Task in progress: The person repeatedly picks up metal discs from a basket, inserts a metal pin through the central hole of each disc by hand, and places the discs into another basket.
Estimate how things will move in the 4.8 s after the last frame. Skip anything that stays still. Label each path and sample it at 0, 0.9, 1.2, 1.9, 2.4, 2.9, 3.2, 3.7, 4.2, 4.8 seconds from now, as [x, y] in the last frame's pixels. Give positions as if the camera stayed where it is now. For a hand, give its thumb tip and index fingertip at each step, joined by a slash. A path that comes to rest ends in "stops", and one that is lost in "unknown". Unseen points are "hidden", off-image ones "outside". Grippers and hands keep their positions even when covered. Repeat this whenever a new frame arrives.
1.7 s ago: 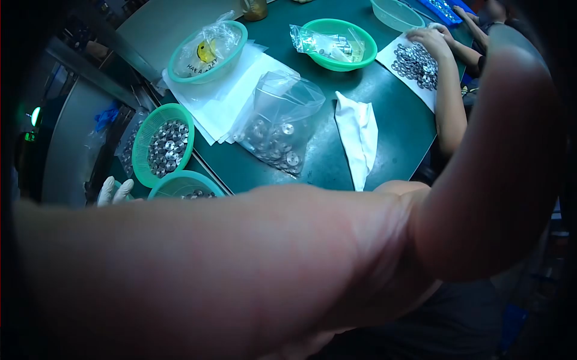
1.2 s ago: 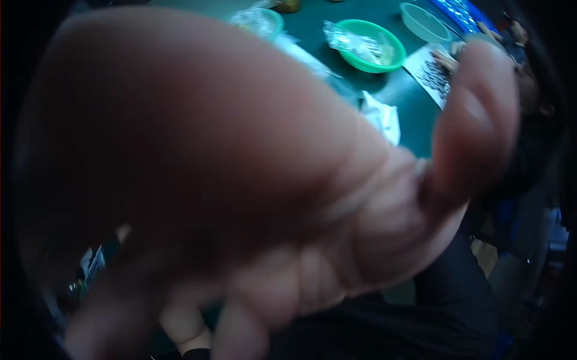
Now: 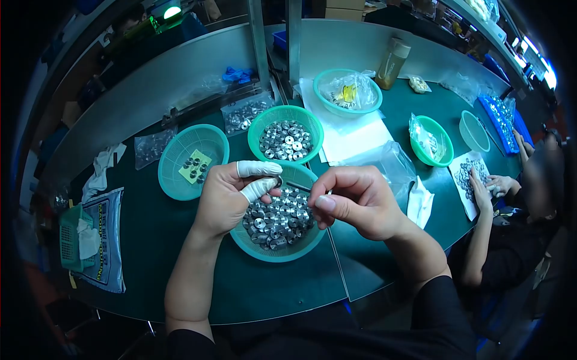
metal pin: [307, 189] [303, 201] [300, 208] [306, 193] [304, 196] [306, 193] [321, 195] [308, 203] [308, 181] [328, 202]
metal disc: [277, 182] [279, 202] [276, 211] [284, 193] [285, 195] [292, 195] [309, 192] [299, 204] hidden hidden
left hand: [272, 183]/[277, 167] [276, 203]/[282, 188] [271, 208]/[280, 195] [288, 199]/[283, 177] [290, 198]/[290, 186] [301, 203]/[297, 183] [255, 158]/[297, 171] [291, 192]/[305, 195] [267, 140]/[266, 115] [290, 213]/[297, 199]
right hand: [319, 203]/[311, 206] [318, 201]/[296, 197] [316, 207]/[293, 203] [321, 189]/[301, 190] [314, 201]/[301, 194] [315, 196]/[309, 192] [333, 201]/[324, 190] [313, 206]/[310, 198] [319, 184]/[316, 181] [339, 207]/[338, 209]

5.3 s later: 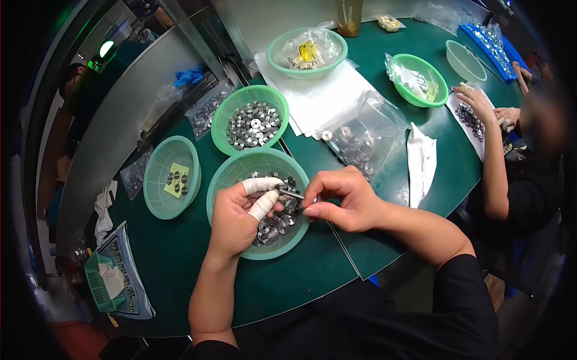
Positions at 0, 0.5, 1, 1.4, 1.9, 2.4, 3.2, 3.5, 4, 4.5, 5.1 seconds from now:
metal pin: [297, 195] [295, 194] [300, 198] [298, 190] [301, 189] [301, 195] [305, 201] [305, 206] [310, 206] [309, 204] [306, 209]
metal disc: [279, 190] [281, 188] [279, 198] [278, 197] [282, 199] [285, 204] [292, 210] [294, 212] [298, 210] [298, 206] [295, 212]
left hand: [274, 195]/[279, 184] [277, 199]/[281, 184] [287, 209]/[284, 187] [284, 203]/[276, 185] [280, 205]/[276, 187] [281, 210]/[275, 203] [297, 220]/[279, 204] [288, 216]/[280, 213] [298, 219]/[286, 215] [301, 216]/[281, 210] [296, 219]/[285, 218]
right hand: [308, 210]/[310, 205] [307, 212]/[309, 206] [314, 197]/[306, 199] [314, 187]/[299, 183] [312, 184]/[299, 184] [312, 190]/[302, 190] [308, 188]/[308, 204] [304, 204]/[314, 215] [307, 201]/[321, 209] [307, 198]/[321, 207] [304, 206]/[317, 211]

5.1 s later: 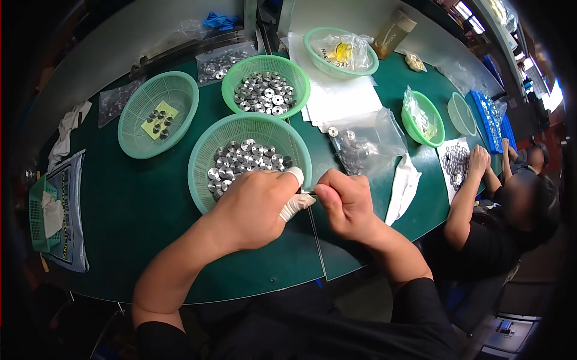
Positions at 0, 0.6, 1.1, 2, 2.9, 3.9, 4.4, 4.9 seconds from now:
metal pin: [312, 192] [310, 189] [314, 211] [287, 337] [301, 167] [303, 172] stops
metal disc: [299, 191] [299, 190] [305, 210] [274, 339] hidden hidden hidden hidden
left hand: [297, 199]/[286, 194] [298, 179]/[286, 191] [287, 219]/[284, 216] [270, 350]/[255, 351] [276, 201]/[276, 173] [275, 181]/[286, 159] [272, 173]/[281, 153] [277, 169]/[283, 159]
right hand: [312, 188]/[321, 197] [313, 182]/[318, 193] [310, 215]/[312, 215] [320, 323]/[333, 324] [310, 174]/[308, 176] [308, 178]/[309, 176] [307, 180]/[308, 179] [304, 181]/[304, 174]

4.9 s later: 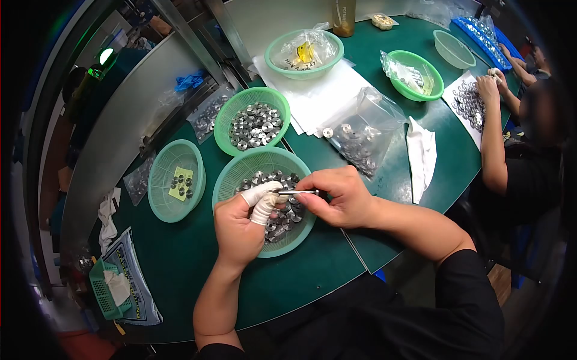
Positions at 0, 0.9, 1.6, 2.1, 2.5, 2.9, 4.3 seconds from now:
metal pin: [297, 192] [302, 201] [299, 210] stops
metal disc: [277, 194] [291, 203] [290, 215] [290, 210] [286, 215] stops
left hand: [275, 196]/[278, 184] [291, 217]/[282, 194] [296, 220]/[281, 212] [293, 219]/[283, 217] [295, 224]/[279, 207] [301, 220]/[281, 216] [291, 221]/[277, 210]
right hand: [301, 197]/[299, 191] [303, 203]/[310, 204] [303, 209]/[310, 211] [304, 210]/[311, 208] [302, 208]/[312, 209] [302, 212]/[311, 210] [299, 208]/[312, 211]

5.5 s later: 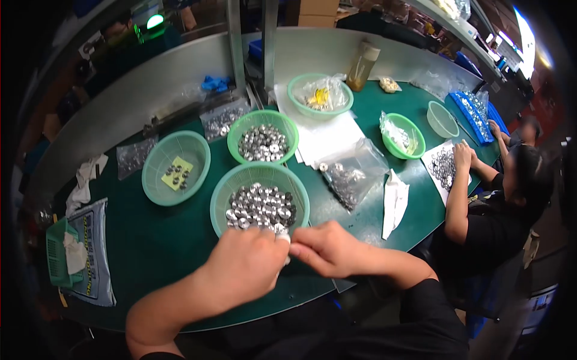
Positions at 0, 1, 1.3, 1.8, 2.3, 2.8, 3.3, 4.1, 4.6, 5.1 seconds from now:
metal pin: [292, 241] [337, 241] [335, 236] [283, 186] [292, 203] [290, 199] [289, 209] [293, 211] [299, 199] [299, 198]
metal disc: hidden hidden hidden hidden [273, 197] [280, 197] [277, 206] [279, 213] hidden hidden
left hand: [284, 261]/[272, 254] [235, 233]/[221, 246] [254, 133]/[249, 122] [286, 227]/[286, 216] [270, 200]/[275, 194] [276, 205]/[280, 191] [285, 216]/[285, 191] [268, 188]/[292, 197] [171, 145]/[178, 135] [272, 229]/[275, 215]
right hand: [293, 252]/[301, 251] [343, 250]/[346, 251] [339, 244]/[339, 250] [291, 195]/[290, 202] [301, 209]/[305, 215] [298, 208]/[305, 214] [298, 213]/[307, 217] [298, 204]/[313, 224] [311, 188]/[323, 215] [310, 191]/[322, 215]

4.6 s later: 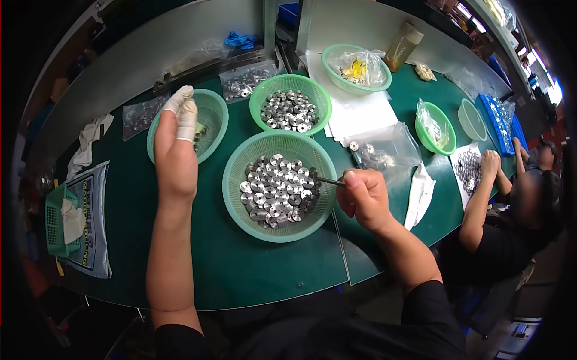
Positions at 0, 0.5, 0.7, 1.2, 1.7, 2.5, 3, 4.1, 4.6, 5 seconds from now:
metal pin: [332, 182] [332, 181] [331, 182] [328, 184] [323, 195] [323, 188] [326, 181] [324, 195] [328, 198] [330, 199]
metal disc: hidden hidden hidden hidden [312, 185] [307, 179] [312, 179] [309, 192] [313, 202] [313, 197]
left hand: [182, 102]/[193, 91] [291, 210]/[297, 194] [288, 205]/[293, 194] [290, 192]/[297, 182] [303, 187]/[314, 180] [302, 185]/[310, 172] [307, 189]/[309, 173] [312, 201]/[303, 197] [311, 206]/[312, 187] [313, 211]/[306, 202]
right hand: [349, 171]/[355, 203] [348, 174]/[354, 203] [345, 177]/[351, 203] [337, 186]/[349, 205] [320, 201]/[337, 205] [319, 199]/[333, 199] [335, 184]/[345, 195] [338, 194]/[345, 205] [345, 186]/[347, 209] [350, 195]/[348, 208]

